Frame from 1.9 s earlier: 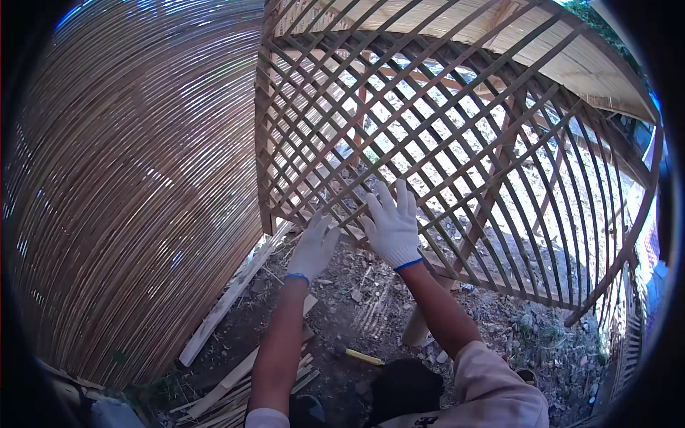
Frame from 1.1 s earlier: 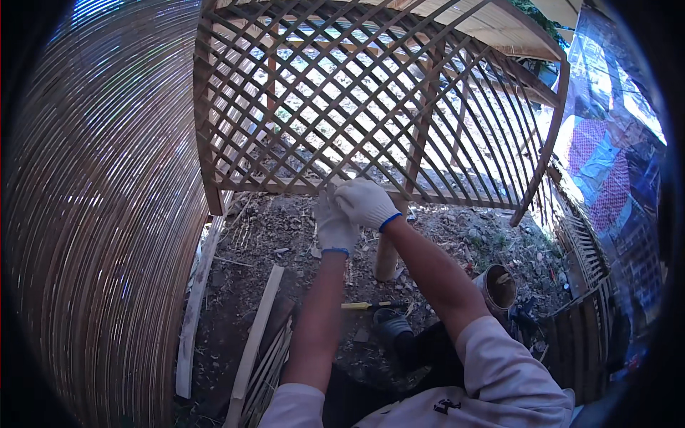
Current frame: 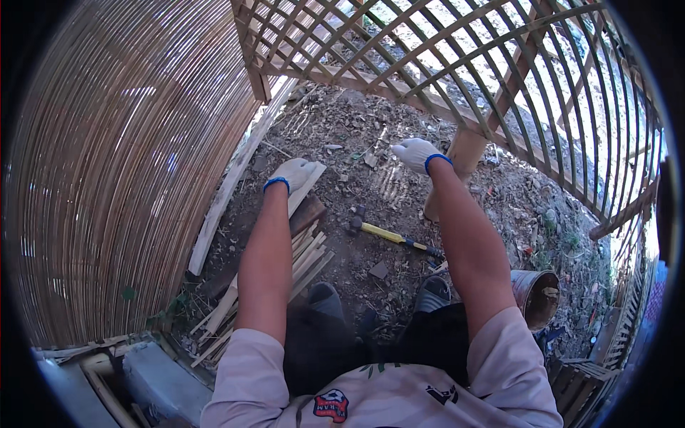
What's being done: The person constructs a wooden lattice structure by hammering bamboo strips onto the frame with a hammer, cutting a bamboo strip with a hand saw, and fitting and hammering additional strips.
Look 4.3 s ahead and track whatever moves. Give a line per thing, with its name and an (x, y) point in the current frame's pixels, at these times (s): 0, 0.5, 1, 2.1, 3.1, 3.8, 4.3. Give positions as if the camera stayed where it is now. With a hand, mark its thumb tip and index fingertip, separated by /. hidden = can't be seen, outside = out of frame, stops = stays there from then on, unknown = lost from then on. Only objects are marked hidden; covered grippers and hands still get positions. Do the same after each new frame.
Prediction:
thin greenish bamboo strip: hidden hidden hidden (280, 260) outside (549, 59) (535, 48)
left hand: (314, 165)/(310, 170) (295, 257)/(284, 257) (298, 265)/(295, 265) (304, 231)/(300, 229) unknown
right hand: (392, 148)/(400, 150) (373, 152)/(381, 156) (376, 154)/(381, 157) (385, 150)/(388, 153) (473, 45)/(445, 49) (575, 55)/(558, 54) (556, 46)/(541, 44)

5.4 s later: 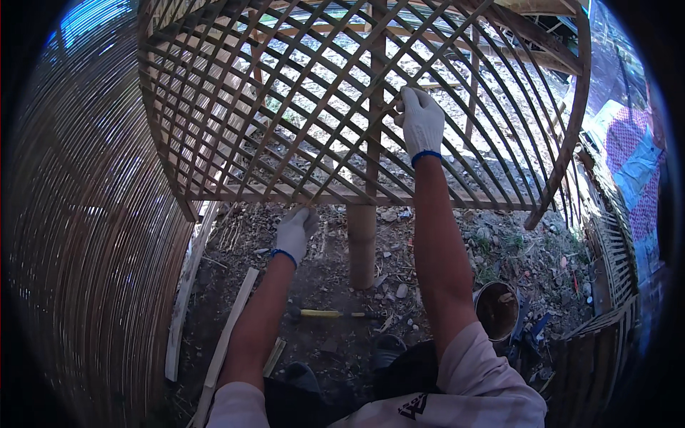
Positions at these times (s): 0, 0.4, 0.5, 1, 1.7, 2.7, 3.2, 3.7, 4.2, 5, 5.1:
thin greenish bamboo strip: (390, 107) (397, 102) (395, 101) (395, 104) (398, 104) (305, 125) (228, 369) (233, 401) hidden hidden hidden
thin pale bamboo strip: hidden hidden hidden hidden hidden hidden hidden hidden (242, 402) (187, 367) (176, 329)
left hand: (302, 210)/(305, 205) (306, 211)/(309, 207) (306, 212)/(309, 208) (308, 218)/(311, 215) (315, 210)/(317, 212) (272, 232)/(272, 224) (202, 416)/(200, 408) (227, 422)/(219, 417) (255, 411)/(250, 410) (190, 377)/(187, 373) (174, 358)/(169, 349)
right hand: (404, 89)/(399, 93) (406, 89)/(399, 95) (405, 90)/(398, 95) (406, 99)/(406, 100) (406, 97)/(403, 99) (307, 107)/(308, 105) (252, 307)/(256, 302) (295, 280)/(300, 277) (287, 283)/(292, 279) (263, 237)/(264, 238) (245, 225)/(242, 225)

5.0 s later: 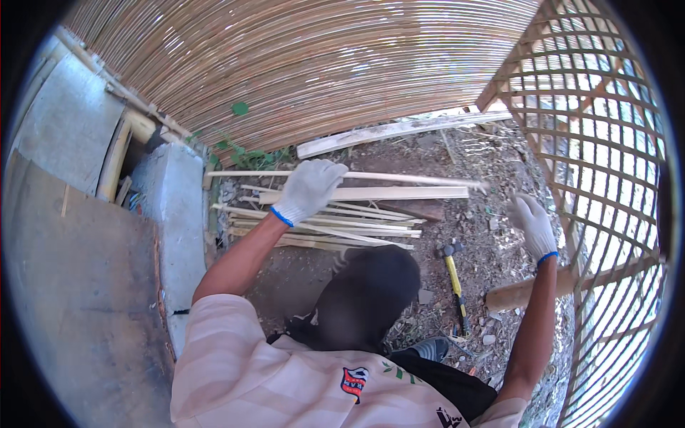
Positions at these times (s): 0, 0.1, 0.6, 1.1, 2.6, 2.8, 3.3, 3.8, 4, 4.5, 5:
thin pale bamboo strip: (348, 174) (394, 150) (642, 217) (651, 263) (636, 231) (637, 271) (651, 286) (652, 286) hidden hidden hidden
left hand: (338, 182)/(341, 177) (358, 160)/(364, 151) (560, 198)/(560, 189) (574, 229)/(572, 225) (603, 261)/(622, 244) (598, 256)/(627, 241) (600, 272)/(588, 280) (580, 255)/(582, 243) (583, 255)/(582, 252) (594, 259)/(590, 260) (596, 260)/(591, 262)
right hand: (519, 199)/(513, 197) (531, 181)/(523, 174) (659, 219)/(649, 208) unknown

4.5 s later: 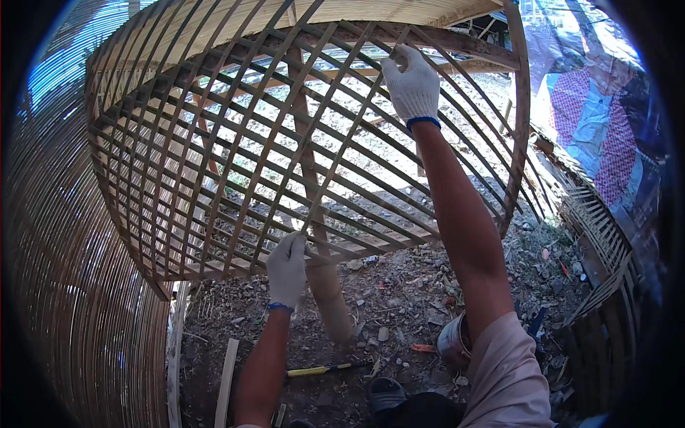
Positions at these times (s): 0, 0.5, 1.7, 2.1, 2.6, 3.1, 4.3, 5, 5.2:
thin pale bamboo strip: (354, 126) (353, 127) (344, 160) (352, 154) (339, 158) stops
left hand: (300, 238)/(304, 239) (303, 234)/(307, 236) (283, 279)/(284, 274) stops
right hand: (382, 59)/(400, 48) (385, 54)/(399, 41) (391, 57)/(433, 45) unknown

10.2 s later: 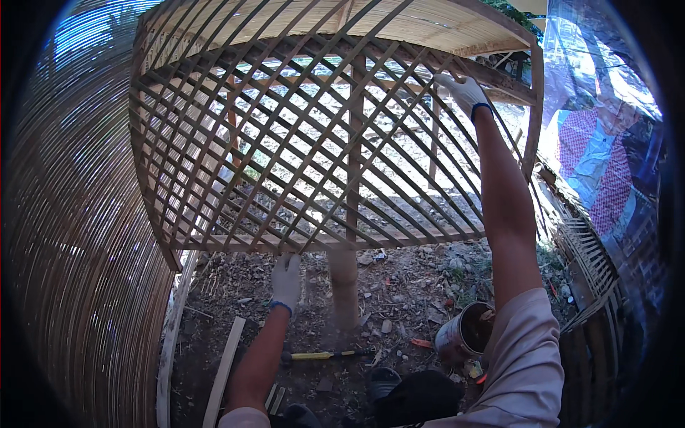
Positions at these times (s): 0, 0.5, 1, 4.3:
left hand: (296, 257)/(295, 256) (299, 271)/(291, 266) (316, 286)/(308, 277) outside

